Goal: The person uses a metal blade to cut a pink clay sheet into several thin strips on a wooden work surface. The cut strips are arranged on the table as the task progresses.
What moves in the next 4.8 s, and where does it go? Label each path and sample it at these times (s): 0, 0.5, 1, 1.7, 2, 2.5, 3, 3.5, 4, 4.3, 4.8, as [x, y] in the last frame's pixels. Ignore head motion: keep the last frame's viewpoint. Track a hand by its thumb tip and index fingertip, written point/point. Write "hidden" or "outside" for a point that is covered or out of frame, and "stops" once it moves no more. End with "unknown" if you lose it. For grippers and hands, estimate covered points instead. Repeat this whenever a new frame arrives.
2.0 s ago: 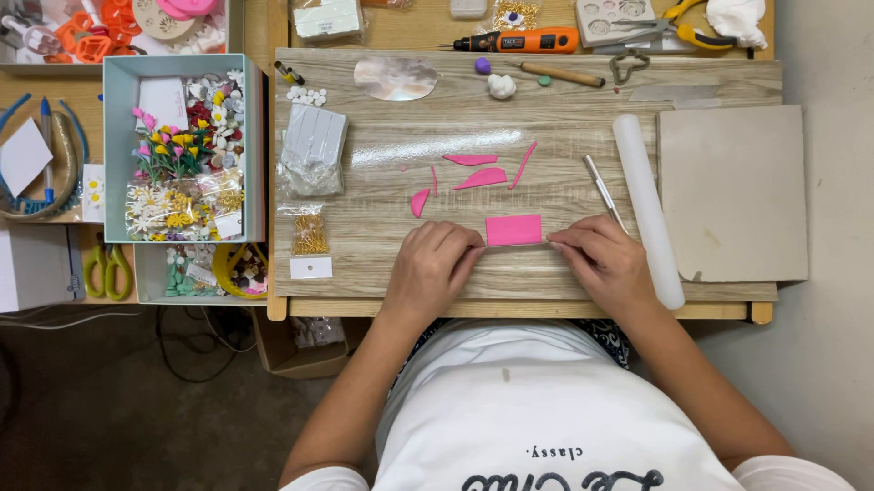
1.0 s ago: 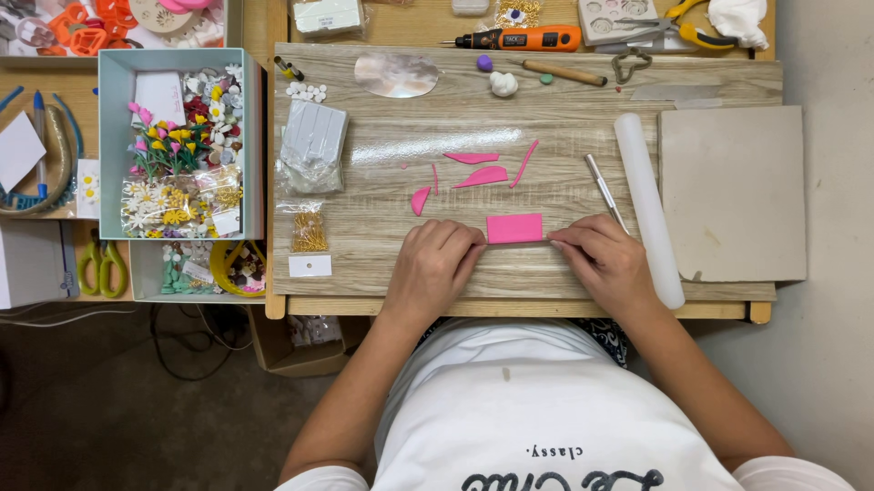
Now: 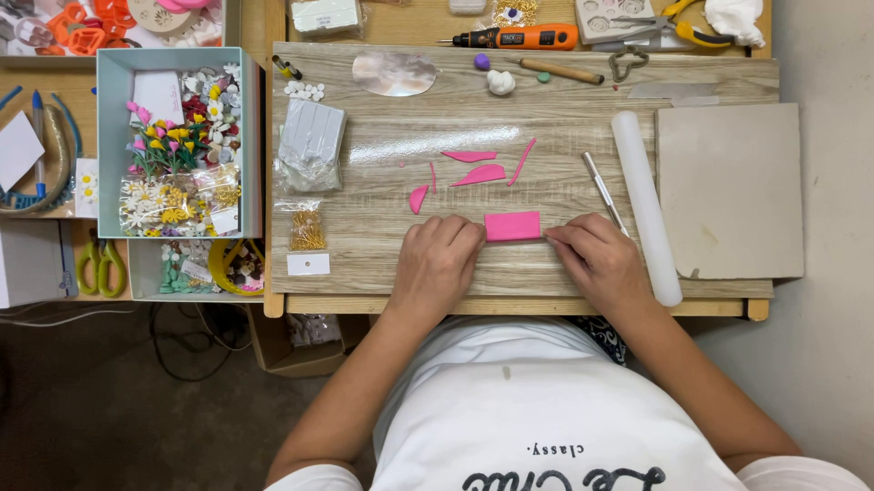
long flat metal blade: [515, 240] [515, 240] [514, 241] [517, 226] [520, 223] [560, 200] [599, 192] [599, 191] [526, 239] [518, 240] [516, 240]
thin pink clay strip: hidden hidden [513, 242] hidden hidden hidden hidden [546, 178] stops
left hand: [481, 241]/[479, 241] [477, 241]/[479, 239] [478, 247]/[479, 243] [494, 218]/[488, 216] [495, 218]/[493, 216] [492, 228]/[489, 223] [553, 207]/[549, 202] [555, 150]/[550, 149] [471, 230]/[488, 211] [482, 245]/[485, 240] [478, 244]/[481, 242]
right hand: [554, 238]/[550, 236] [553, 239]/[550, 236] [553, 239]/[550, 236] [553, 245]/[557, 241] [555, 244]/[558, 240] [581, 229]/[580, 230] [609, 227]/[611, 230] [608, 227]/[610, 230] [563, 232]/[562, 225] [558, 237]/[554, 233] [555, 238]/[550, 236]

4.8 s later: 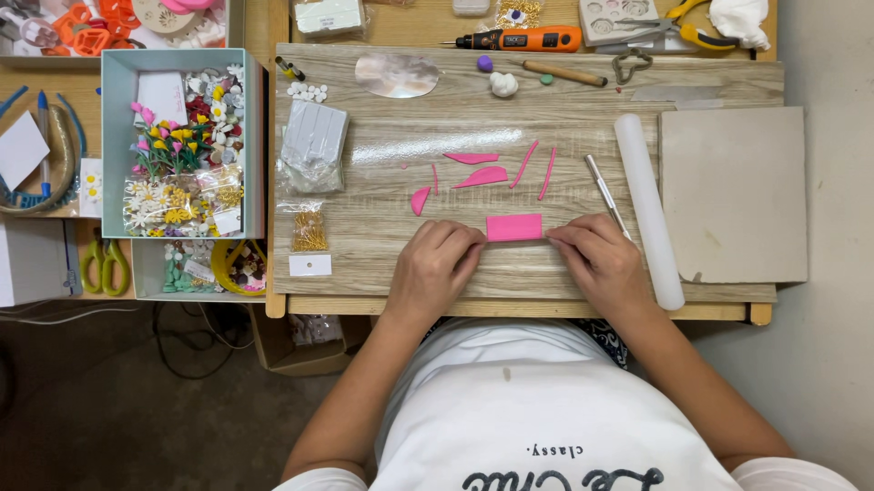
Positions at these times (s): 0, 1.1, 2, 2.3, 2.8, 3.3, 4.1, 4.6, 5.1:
long flat metal blade: [516, 240] [517, 240] [516, 238] [517, 237] [517, 238] [528, 223] [514, 251] [505, 262] [516, 261]
left hand: [479, 245]/[481, 242] [478, 242]/[480, 242] [477, 241]/[479, 241] [475, 243]/[481, 240] [473, 245]/[479, 242] [480, 239]/[457, 215] [478, 216]/[493, 204] [484, 223]/[490, 222] [504, 224]/[506, 224]
right hand: [556, 239]/[551, 236] [557, 239]/[550, 236] [555, 236]/[552, 235] [555, 236]/[551, 233] [554, 237]/[552, 236] [562, 244]/[564, 240] [534, 281]/[524, 288] [533, 243]/[512, 229] [518, 247]/[515, 234]

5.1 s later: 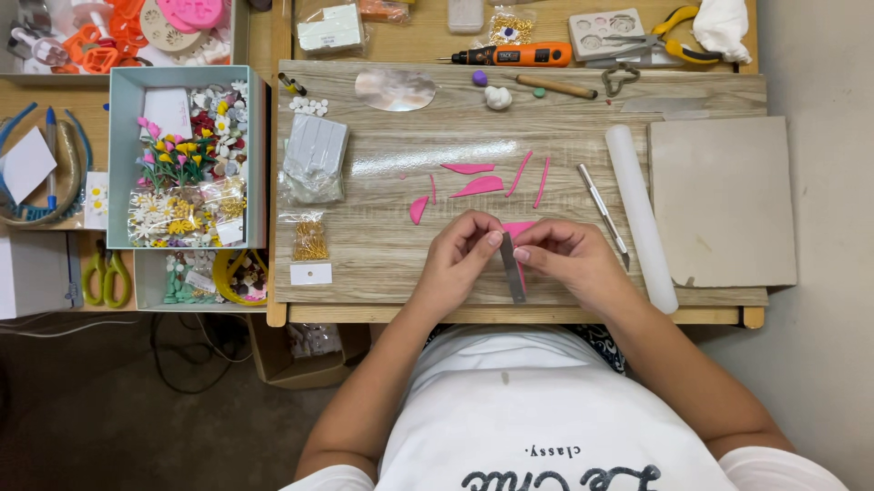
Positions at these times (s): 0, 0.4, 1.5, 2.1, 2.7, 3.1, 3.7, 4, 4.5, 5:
long flat metal blade: [512, 267] [502, 246] [493, 250] [507, 281] [512, 244] stops
thin pink clay strip: [520, 269] [546, 255] [559, 179] stops
left hand: [500, 232]/[502, 232] [471, 218]/[476, 219] [464, 230]/[470, 229] [482, 267]/[489, 268] [480, 247]/[482, 244] stops
right hand: [514, 254]/[511, 242] [557, 249]/[558, 240] [558, 241]/[552, 229] [538, 276]/[528, 272] [545, 242]/[536, 237] [551, 242]/[548, 244] stops

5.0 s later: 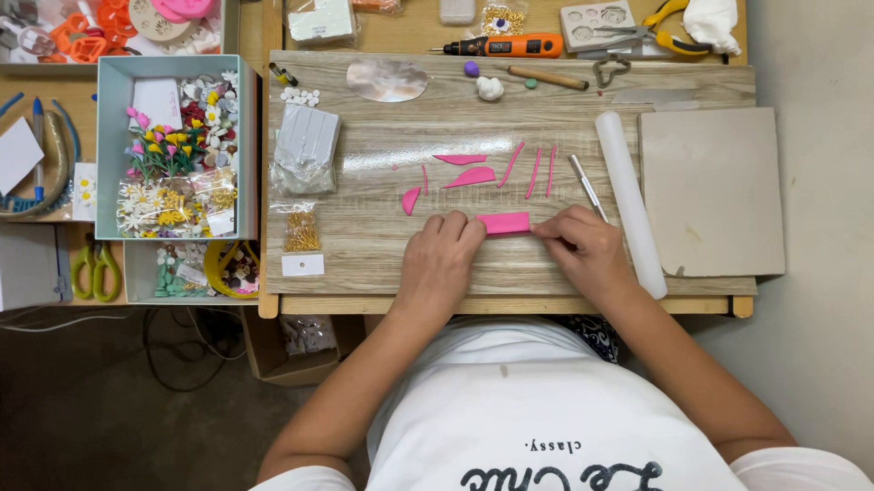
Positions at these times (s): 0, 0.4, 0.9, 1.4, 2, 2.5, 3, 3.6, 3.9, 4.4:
long flat metal blade: [507, 233] [506, 233] [506, 244] [498, 244] [500, 243] [484, 246] [484, 248] [487, 246] [500, 247] [505, 232]
thin pink clay strip: hidden hidden [503, 251] hidden hidden [563, 210] [545, 190] [524, 168] stops
left hand: [472, 240]/[472, 242] [468, 238]/[472, 237] [473, 237]/[471, 236] [480, 231]/[483, 224] [483, 233]/[486, 227] [448, 225]/[454, 217] [448, 228]/[454, 222] [450, 229]/[456, 223] [460, 232]/[467, 225] [471, 233]/[474, 231]
right hand: [543, 235]/[539, 237] [543, 235]/[539, 233] [544, 255]/[543, 242] [495, 256]/[497, 242] [494, 261]/[493, 255] [560, 210]/[566, 201] [533, 123]/[540, 114] [521, 199]/[522, 194] [529, 248]/[527, 231] [539, 229]/[534, 225]

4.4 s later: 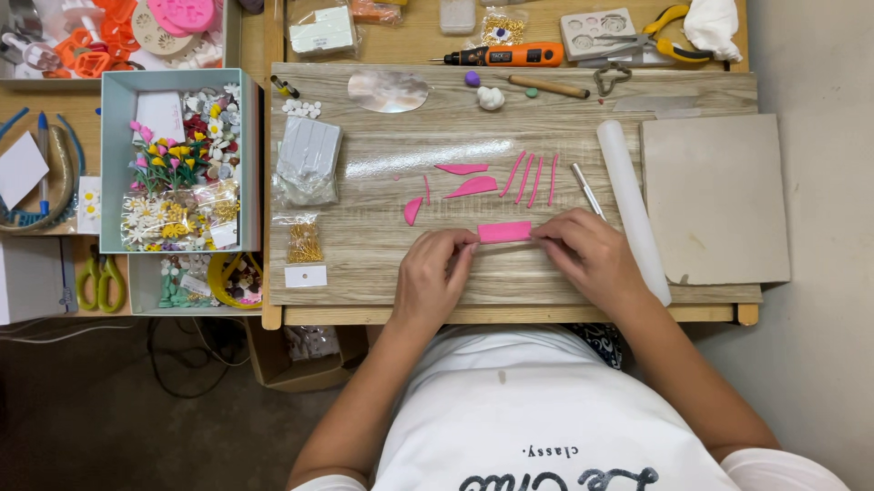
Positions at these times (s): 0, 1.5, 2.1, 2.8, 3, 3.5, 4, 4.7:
long flat metal blade: [505, 243] [505, 241] [506, 241] [505, 239] [509, 251] [506, 257] [514, 253] [481, 243]
thin pink clay strip: hidden hidden hidden hidden [510, 257] hidden hidden [574, 175]
left hand: [471, 244]/[474, 242] [469, 244]/[475, 244] [467, 245]/[471, 254] [462, 247]/[469, 252] [479, 256]/[474, 257] [481, 263]/[482, 262] [481, 260]/[482, 255] [446, 251]/[449, 248]
right hand: [540, 239]/[534, 235] [541, 239]/[538, 242] [543, 239]/[538, 241] [540, 241]/[539, 236] [541, 250]/[538, 242] [496, 281]/[497, 267] [505, 284]/[505, 278] [580, 160]/[586, 156]

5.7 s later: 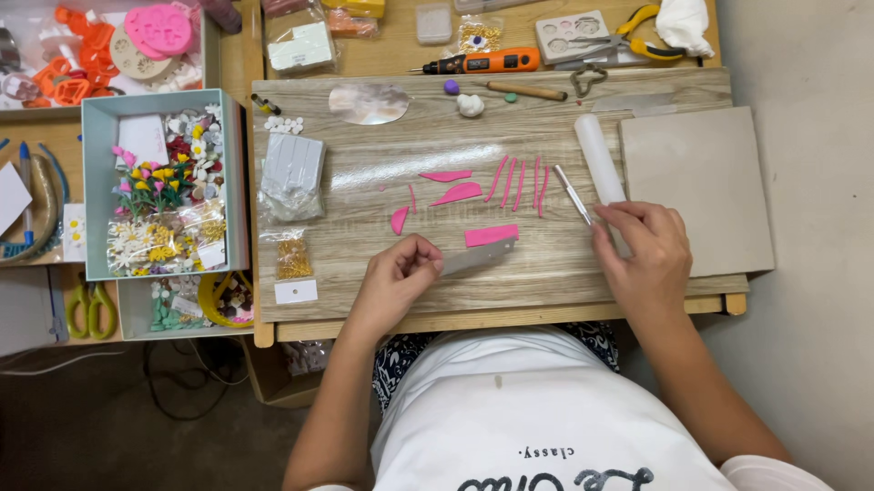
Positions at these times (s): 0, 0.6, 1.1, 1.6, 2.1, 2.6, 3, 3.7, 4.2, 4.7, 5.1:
long flat metal blade: [477, 256] [582, 226] [573, 209] [517, 130] [453, 87] [453, 113] [461, 125] [492, 234] stops
white rolling pin: [610, 205] [615, 182] [575, 155] [472, 64] [396, 36] [390, 47] [383, 24] [405, 49] stops
left hand: [439, 265]/[439, 260] [534, 229]/[536, 221] [529, 207]/[527, 197] [463, 125]/[464, 121] [407, 91]/[407, 84] [404, 118]/[407, 114] [413, 132]/[416, 126] [457, 241]/[459, 237] [455, 246]/[455, 246] stops
right hand: [596, 224]/[600, 214] [597, 196]/[619, 161] [574, 169]/[567, 130] [474, 85]/[461, 52] [401, 55]/[385, 23] [395, 62]/[378, 39] [407, 67]/[390, 49] [524, 235]/[516, 227] [527, 238]/[525, 237] stops

